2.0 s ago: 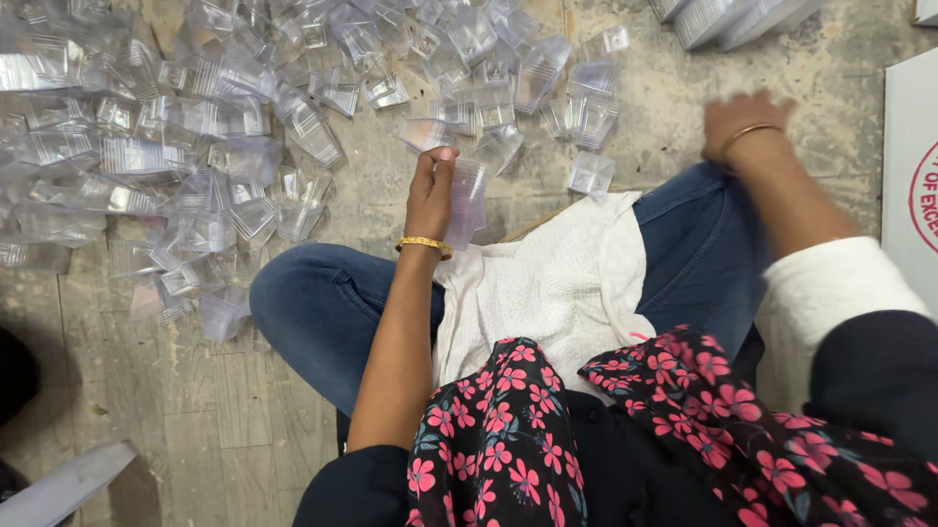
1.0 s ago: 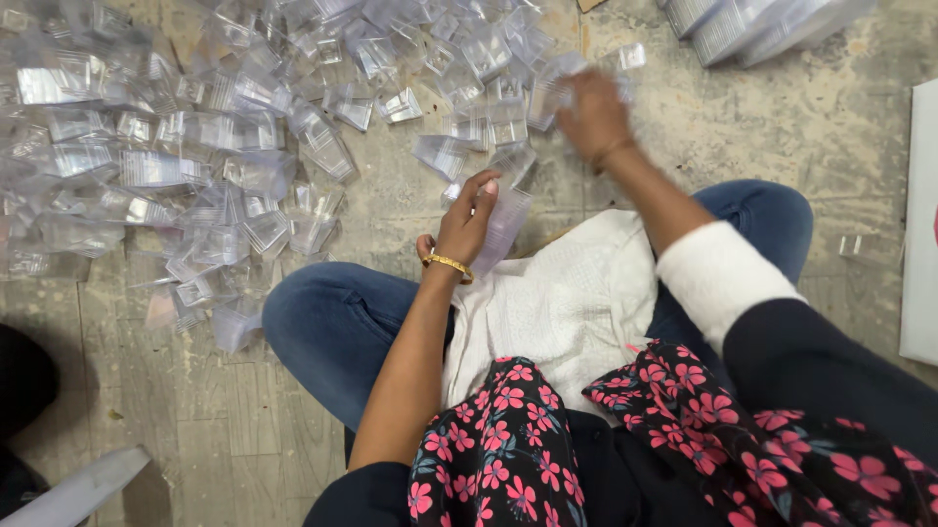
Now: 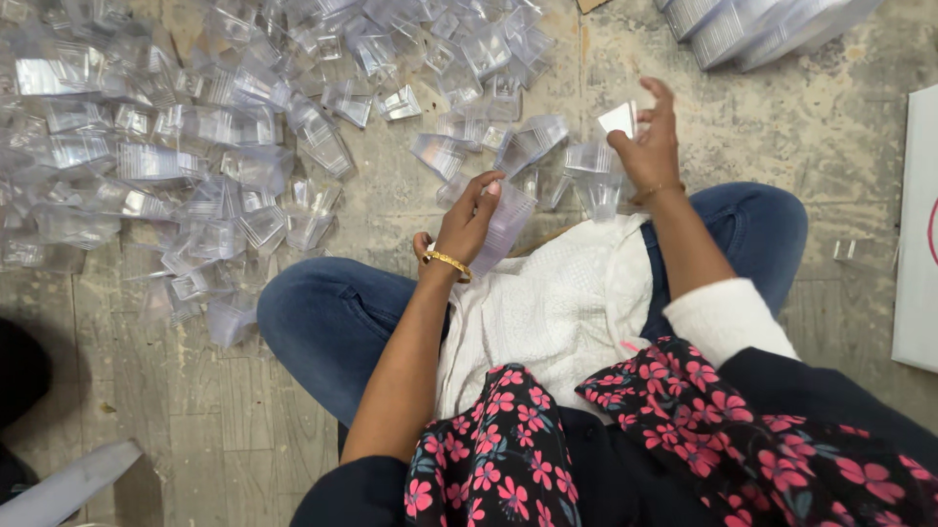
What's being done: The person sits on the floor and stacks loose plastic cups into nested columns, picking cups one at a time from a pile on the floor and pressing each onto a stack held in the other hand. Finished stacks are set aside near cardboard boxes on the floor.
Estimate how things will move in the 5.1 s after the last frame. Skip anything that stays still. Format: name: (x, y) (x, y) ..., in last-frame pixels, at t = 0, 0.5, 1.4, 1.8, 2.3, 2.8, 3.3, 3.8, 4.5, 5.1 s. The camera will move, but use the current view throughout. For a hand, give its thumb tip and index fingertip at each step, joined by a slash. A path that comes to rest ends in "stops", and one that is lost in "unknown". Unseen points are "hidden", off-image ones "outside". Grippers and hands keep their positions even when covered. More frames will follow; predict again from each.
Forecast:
tall stack of clear plastic cups: (504, 224) (508, 230) (491, 219) (494, 221) (498, 222) (510, 233) (509, 227) (479, 198) (465, 200) (475, 211)
clear plastic cup: (620, 122) (542, 182) hidden hidden hidden hidden hidden hidden hidden hidden
clear plastic cup: (598, 196) (582, 193) (554, 187) hidden hidden hidden hidden hidden hidden hidden
left hand: (494, 190)/(498, 176) (501, 193)/(507, 181) (489, 189)/(480, 175) (489, 188)/(481, 175) (492, 188)/(485, 173) (507, 191)/(511, 167) (504, 190)/(506, 164) (448, 161)/(452, 129) (425, 159)/(426, 139) (447, 172)/(483, 161)
right hand: (600, 128)/(628, 91) (561, 176)/(553, 174) (563, 174)/(558, 176) (529, 124)/(561, 122) (529, 135)/(564, 114) (545, 180)/(542, 178) (518, 149)/(512, 154) (496, 257)/(487, 212) (493, 262)/(494, 213) (484, 261)/(485, 191)

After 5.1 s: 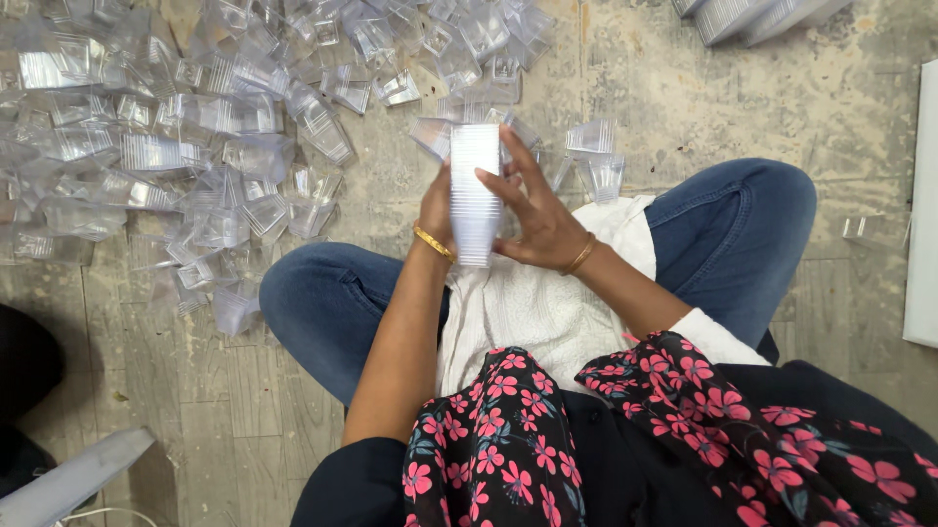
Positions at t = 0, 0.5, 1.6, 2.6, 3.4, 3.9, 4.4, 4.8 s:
tall stack of clear plastic cups: (475, 193) (561, 138) (694, 17) stops
ribbed clear plastic cup: (589, 138) hidden (576, 141) (529, 151) hidden hidden hidden hidden
stack of clear plastic cups: hidden hidden (493, 199) (507, 179) (488, 195) (509, 207) (500, 207) (504, 215)
clear plastic cup: hidden hidden hidden (543, 89) (543, 89) (543, 89) (548, 123) (515, 180)
left hand: (446, 156)/(483, 145) (488, 171)/(496, 154) (485, 178)/(490, 162) (516, 185)/(500, 151) (468, 155)/(466, 152) (509, 177)/(499, 162) (496, 169)/(488, 172) (498, 171)/(494, 154)
right hand: (485, 245)/(484, 172) (542, 171)/(571, 102) (572, 163)/(590, 104) (558, 161)/(559, 135) (545, 140)/(544, 115) (537, 158)/(527, 155) (552, 125)/(567, 104) (532, 171)/(523, 176)

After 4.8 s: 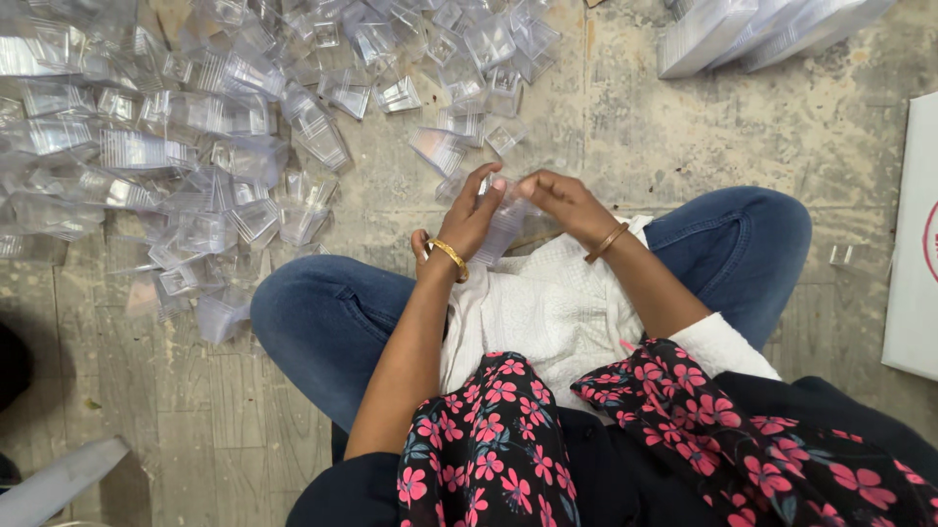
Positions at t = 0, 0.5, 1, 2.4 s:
stack of clear plastic cups: (500, 227) (443, 202) (477, 211) (491, 210)
few nested clear plastic cups: (437, 151) (445, 143) (548, 159) hidden
left hand: (496, 183)/(491, 164) (405, 165)/(410, 154) (454, 167)/(464, 163) (469, 163)/(495, 163)
right hand: (530, 185)/(520, 188) (461, 154)/(447, 144) (557, 144)/(558, 142) (578, 191)/(577, 175)

